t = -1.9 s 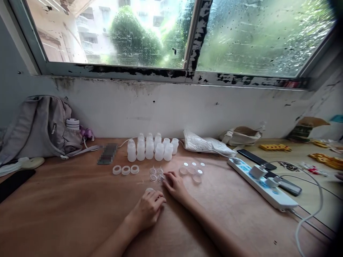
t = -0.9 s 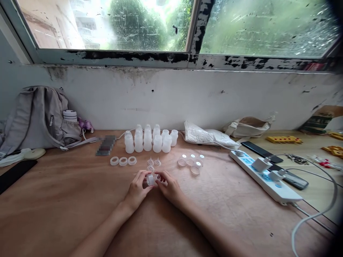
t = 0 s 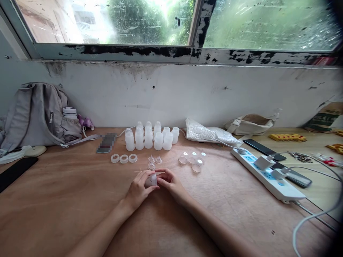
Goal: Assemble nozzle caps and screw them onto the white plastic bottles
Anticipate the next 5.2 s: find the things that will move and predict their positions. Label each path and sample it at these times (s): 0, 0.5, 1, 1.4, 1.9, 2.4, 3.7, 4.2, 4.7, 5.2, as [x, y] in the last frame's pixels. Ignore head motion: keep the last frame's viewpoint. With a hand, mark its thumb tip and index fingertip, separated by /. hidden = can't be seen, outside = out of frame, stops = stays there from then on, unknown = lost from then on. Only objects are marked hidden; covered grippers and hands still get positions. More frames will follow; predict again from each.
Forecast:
left hand: [158, 186]/[156, 174] [154, 182]/[160, 173] [152, 183]/[156, 172] [153, 184]/[154, 178] [153, 179]/[155, 176] [153, 177]/[154, 179] [153, 179]/[154, 180] [156, 183]/[155, 179] [152, 179]/[156, 176] [157, 180]/[154, 176]
right hand: [158, 178]/[156, 172] [156, 179]/[155, 174] [155, 180]/[154, 175] [155, 182]/[154, 179] [156, 178]/[154, 178] [156, 177]/[155, 180] [156, 178]/[156, 181] [156, 180]/[158, 182] [157, 176]/[156, 179] [158, 175]/[158, 180]

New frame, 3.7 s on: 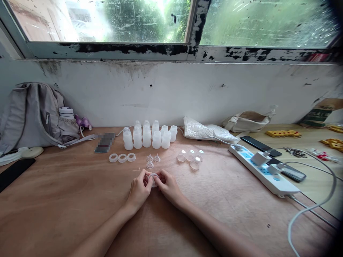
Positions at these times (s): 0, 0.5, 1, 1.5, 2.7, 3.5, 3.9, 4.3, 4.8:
white screw collar ring: [153, 180] [152, 180] [149, 179] [147, 177] [140, 166] [144, 168] [147, 170] stops
clear nozzle tip: [153, 181] [152, 180] [151, 180] [152, 177] [136, 165] [140, 167] [142, 167] [143, 168] [143, 170]
white plastic bottle: [156, 141] [156, 141] [156, 141] [156, 141] [156, 147] [161, 170] [158, 174] stops
left hand: [151, 177]/[152, 178] [154, 181]/[154, 177] [150, 178]/[155, 175] [155, 179]/[152, 174] [137, 165]/[138, 162] [141, 166]/[142, 165] [144, 168]/[144, 165] [145, 169]/[145, 166] [145, 169]/[144, 174]
right hand: [155, 177]/[154, 179] [155, 178]/[156, 180] [155, 174]/[154, 177] [156, 174]/[157, 178] [161, 145]/[160, 145] [158, 177]/[161, 162] [157, 181]/[155, 164] stops

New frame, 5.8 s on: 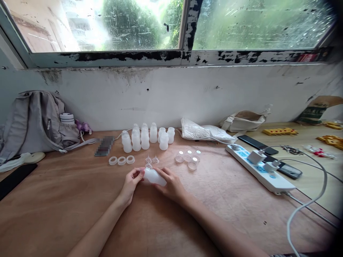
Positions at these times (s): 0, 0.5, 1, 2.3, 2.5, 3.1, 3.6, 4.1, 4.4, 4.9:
white screw collar ring: [146, 173] [145, 175] [141, 176] [153, 162] [153, 162] [155, 165] [160, 172] [161, 174] [159, 171] [159, 170]
clear nozzle tip: [142, 171] [141, 172] [136, 174] [154, 155] [155, 155] [158, 160] [165, 169] [166, 172] [164, 168] [164, 166]
white plastic bottle: [156, 178] [155, 183] [151, 184] [152, 177] [149, 177] [148, 179] [150, 182] [150, 183] [148, 181] [148, 180]
clear dome cap: [192, 164] [192, 164] [192, 164] [192, 164] [192, 164] [183, 158] [169, 167] [167, 172] [165, 168] [164, 166]
right hand: [155, 184]/[153, 168] [151, 187]/[150, 177] [149, 191]/[149, 174] [156, 171]/[149, 178] [162, 167]/[160, 168] [182, 154]/[182, 154] [169, 160]/[169, 165] [168, 161]/[171, 170] [168, 164]/[166, 162] [168, 167]/[164, 161]

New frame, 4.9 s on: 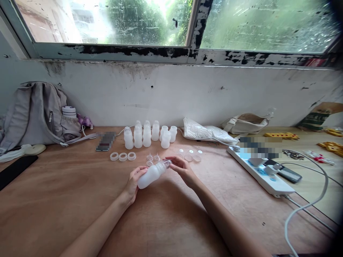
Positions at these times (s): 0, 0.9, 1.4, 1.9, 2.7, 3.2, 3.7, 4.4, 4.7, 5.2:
white screw collar ring: [161, 167] [166, 182] [166, 187] [165, 186] [165, 164] [153, 165] [154, 164] [162, 140] [156, 128] [156, 129]
clear nozzle tip: [166, 163] [171, 182] [171, 186] [170, 185] [168, 160] [153, 160] [154, 159] [164, 135] [156, 123] [156, 124]
white plastic bottle: [150, 177] [152, 186] [152, 189] [152, 189] [157, 174] [152, 173] [153, 173] [157, 150] [155, 137] [156, 138]
clear dome cap: [167, 163] [171, 182] [172, 186] [171, 185] [168, 161] [153, 161] [154, 160] [164, 135] [156, 123] [156, 123]
left hand: [147, 168]/[149, 169] [151, 176]/[150, 182] [146, 176]/[149, 184] [148, 175]/[151, 183] [159, 182]/[157, 174] [158, 181]/[154, 172] [156, 183]/[151, 173] [150, 171]/[145, 160] [145, 171]/[147, 164] [142, 170]/[143, 163]
right hand: [170, 165]/[167, 159] [165, 168]/[162, 176] [163, 172]/[163, 180] [162, 173]/[163, 178] [174, 159]/[170, 161] [163, 169]/[159, 165] [159, 174]/[160, 162] [160, 143]/[163, 134] [155, 128]/[158, 122] [154, 131]/[157, 125]

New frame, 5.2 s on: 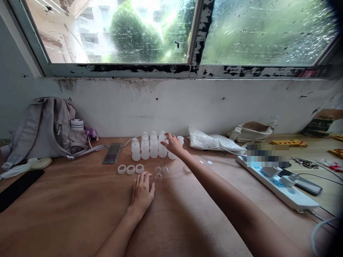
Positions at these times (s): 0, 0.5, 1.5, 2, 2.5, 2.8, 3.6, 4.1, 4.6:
white screw collar ring: [139, 168] [140, 169] [160, 186] [165, 191] [167, 188] [168, 187] [164, 192] stops
clear nozzle tip: [165, 169] [166, 171] [169, 183] [164, 192] [168, 189] [168, 187] [165, 193] stops
left hand: [152, 184]/[153, 176] [147, 179]/[144, 168] [163, 192]/[164, 180] [166, 197]/[167, 184] [167, 195]/[168, 181] [166, 194]/[168, 181] [163, 196]/[164, 189] [164, 194]/[165, 188] [166, 190]/[167, 190]
right hand: [161, 142]/[164, 136] [167, 171]/[166, 165] [171, 184]/[171, 181] [171, 190]/[169, 184] [172, 187]/[169, 182] [171, 188]/[170, 184] [169, 195]/[166, 191] [168, 193]/[167, 191] [168, 189]/[167, 191]

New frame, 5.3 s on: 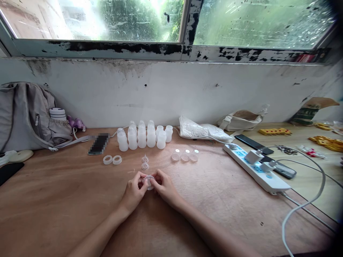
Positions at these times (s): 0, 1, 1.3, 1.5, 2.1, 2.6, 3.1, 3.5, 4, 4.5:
white screw collar ring: [150, 182] [149, 184] [148, 183] [149, 179] [144, 176] [145, 181] [140, 179] [134, 173] [133, 172] [137, 173]
clear nozzle tip: [150, 183] [149, 185] [148, 185] [149, 180] [146, 169] [148, 179] [141, 178] [134, 173] [133, 172] [137, 173]
white plastic bottle: [159, 131] [159, 131] [159, 131] [159, 131] [159, 131] [159, 131] [159, 131] [160, 130] [161, 121] [164, 158]
left hand: [149, 179]/[149, 181] [149, 181]/[148, 182] [149, 181]/[148, 181] [149, 182]/[149, 178] [144, 178]/[143, 172] [144, 176]/[148, 172] [145, 179]/[147, 175] [138, 172]/[137, 169] [137, 171]/[137, 165] [141, 175]/[141, 170]
right hand: [150, 179]/[150, 180] [149, 180]/[151, 181] [150, 180]/[151, 181] [151, 182]/[150, 179] [154, 173]/[152, 163] [152, 176]/[151, 177] [162, 149]/[161, 150] [158, 126]/[163, 123] [160, 118]/[165, 115] [163, 153]/[168, 150]

